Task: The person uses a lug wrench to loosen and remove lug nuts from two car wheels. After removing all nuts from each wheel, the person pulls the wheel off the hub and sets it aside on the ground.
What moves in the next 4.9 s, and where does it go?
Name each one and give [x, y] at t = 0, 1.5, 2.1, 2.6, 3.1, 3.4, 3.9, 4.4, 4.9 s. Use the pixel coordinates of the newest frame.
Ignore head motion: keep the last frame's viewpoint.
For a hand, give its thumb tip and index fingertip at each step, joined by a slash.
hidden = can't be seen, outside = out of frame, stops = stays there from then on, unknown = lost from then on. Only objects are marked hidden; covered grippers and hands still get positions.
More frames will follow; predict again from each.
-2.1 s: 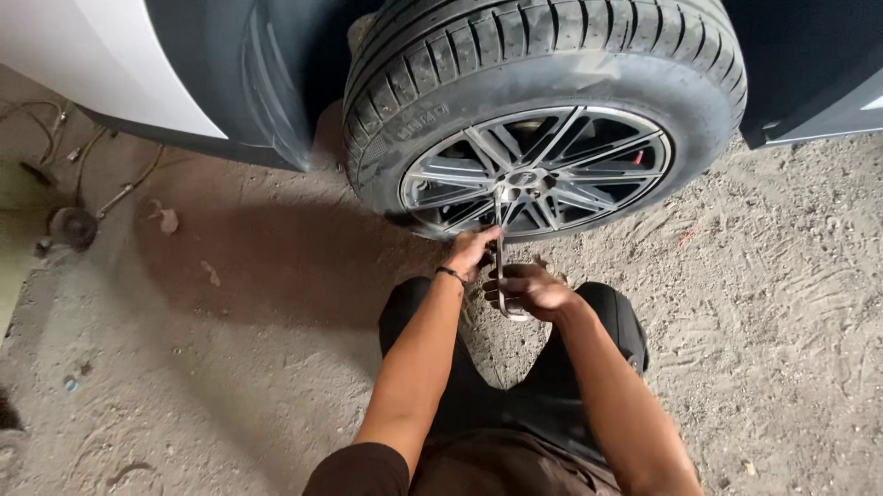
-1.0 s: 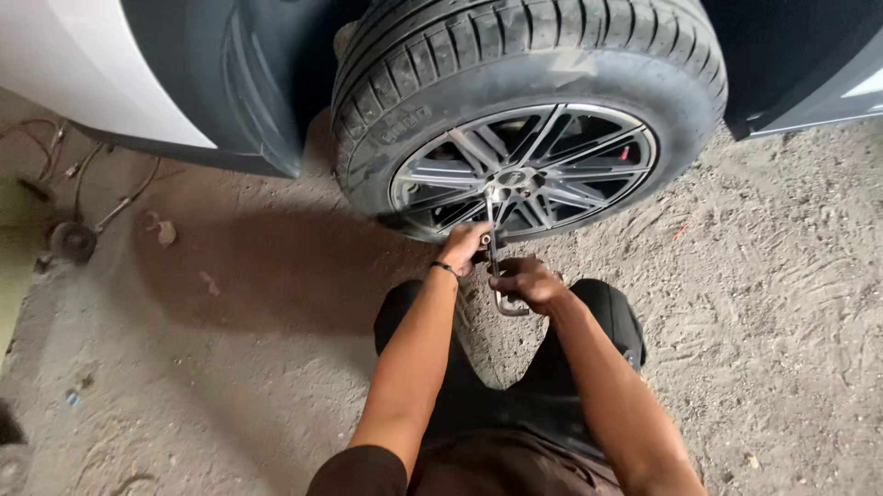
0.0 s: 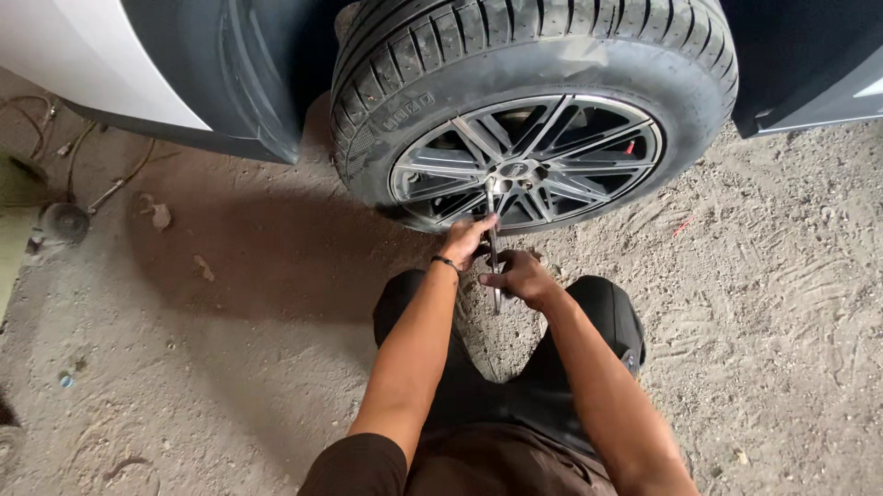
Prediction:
L-shaped metal lug wrench: [494, 252] [537, 249] [537, 254] [535, 249] [535, 250] [532, 247] [535, 247] [535, 276] [482, 205]
handful of lug nuts: [481, 245] [515, 256] [520, 227] [519, 227] [510, 261] [509, 261] [515, 258] [514, 285] [434, 219]
left hand: [495, 215]/[488, 225] [523, 229]/[519, 242] [538, 225]/[529, 238] [536, 225]/[530, 243] [520, 235]/[514, 251] [527, 238]/[518, 251] [532, 233]/[522, 250] [533, 253]/[518, 264] [449, 198]/[455, 217]
right hand: [477, 279]/[492, 262] [537, 255]/[540, 254] [542, 271]/[529, 267] [515, 268]/[528, 278] [628, 246]/[598, 263] [549, 263]/[554, 269] [539, 279]/[539, 274] [551, 299]/[551, 295] [524, 199]/[525, 206]

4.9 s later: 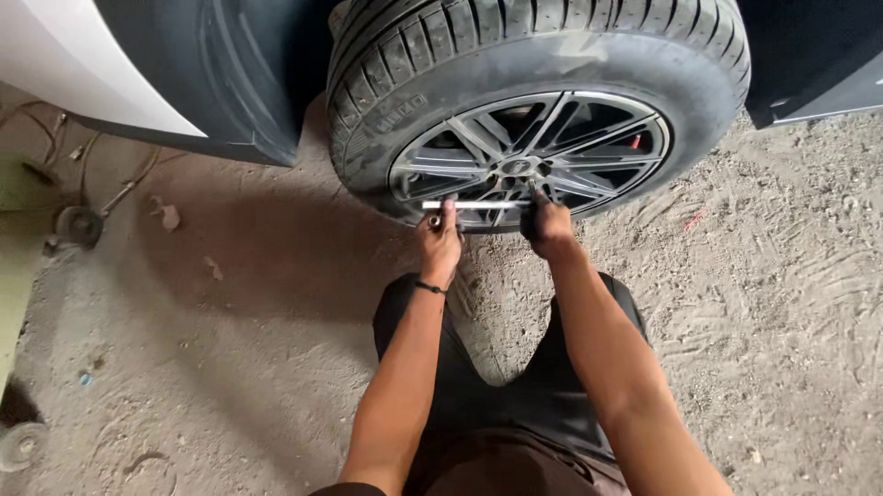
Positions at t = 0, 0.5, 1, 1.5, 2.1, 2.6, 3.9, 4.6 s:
L-shaped metal lug wrench: [486, 205] [480, 185] [474, 190] [475, 205] [476, 203] [487, 225] [548, 210] [557, 246]
handful of lug nuts: [436, 222] [427, 188] [429, 199] [426, 223] [431, 246] [438, 252] [503, 318] [508, 304]
left hand: [451, 200]/[458, 218] [446, 173]/[456, 189] [440, 178]/[449, 200] [427, 209]/[434, 224] [429, 220]/[436, 237] [442, 223]/[444, 241] [518, 293]/[512, 303] [555, 207]/[551, 218]
right hand: [529, 197]/[530, 204] [538, 187]/[528, 204] [576, 145]/[536, 169] [518, 185]/[532, 192] [494, 203]/[499, 210] [548, 197]/[542, 202] [567, 196]/[544, 198] [562, 278]/[549, 274]

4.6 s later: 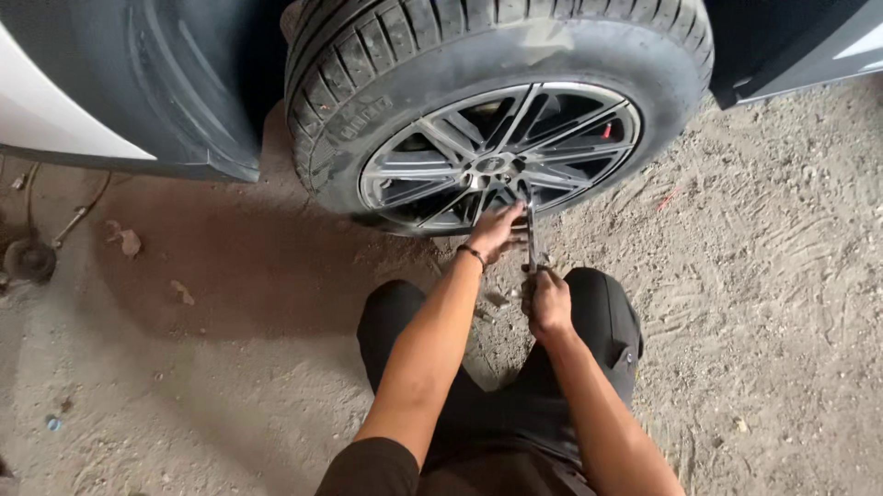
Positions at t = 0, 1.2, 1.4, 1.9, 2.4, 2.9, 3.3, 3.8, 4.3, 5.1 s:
L-shaped metal lug wrench: [531, 241] [514, 235] [509, 241] [519, 247] stops
left hand: [527, 203]/[523, 214] [511, 198]/[506, 206] [520, 218]/[510, 219] [528, 220]/[517, 217] [529, 222]/[509, 224] [530, 219]/[514, 216] [528, 220]/[514, 222] [531, 222]/[516, 214] [522, 217]/[512, 211] [521, 209]/[513, 207]
right hand: [539, 274]/[526, 270] [504, 278]/[523, 280] [505, 273]/[524, 262] [506, 267]/[515, 254] [501, 266]/[515, 254] [498, 273]/[514, 256] [504, 271]/[516, 253] [502, 268]/[515, 256] [501, 273]/[508, 257] [506, 272]/[519, 252]

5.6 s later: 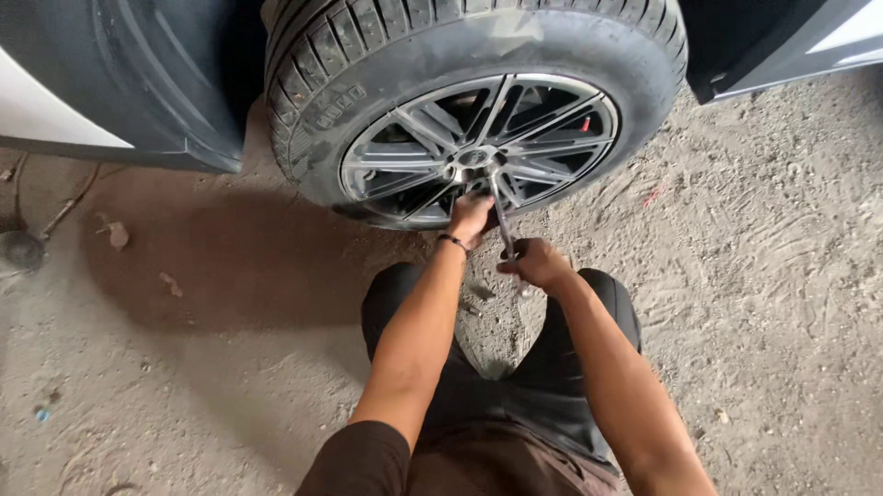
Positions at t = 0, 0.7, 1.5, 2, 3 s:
L-shaped metal lug wrench: [506, 238] [536, 306] [522, 308] [522, 308] hidden
car wheel with tire and alloy rim: [477, 103] [477, 103] [477, 103] [487, 103] [556, 189]
single metal lug nut: [491, 183] [509, 238] [509, 238] hidden hidden
left hand: [495, 196]/[491, 195] [495, 263]/[491, 269] [388, 115]/[394, 154] [388, 142]/[394, 119] [494, 291]/[480, 320]
right hand: [495, 266]/[507, 252] [528, 316]/[527, 317] [572, 60]/[501, 94] [562, 89]/[555, 34] [697, 267]/[633, 240]

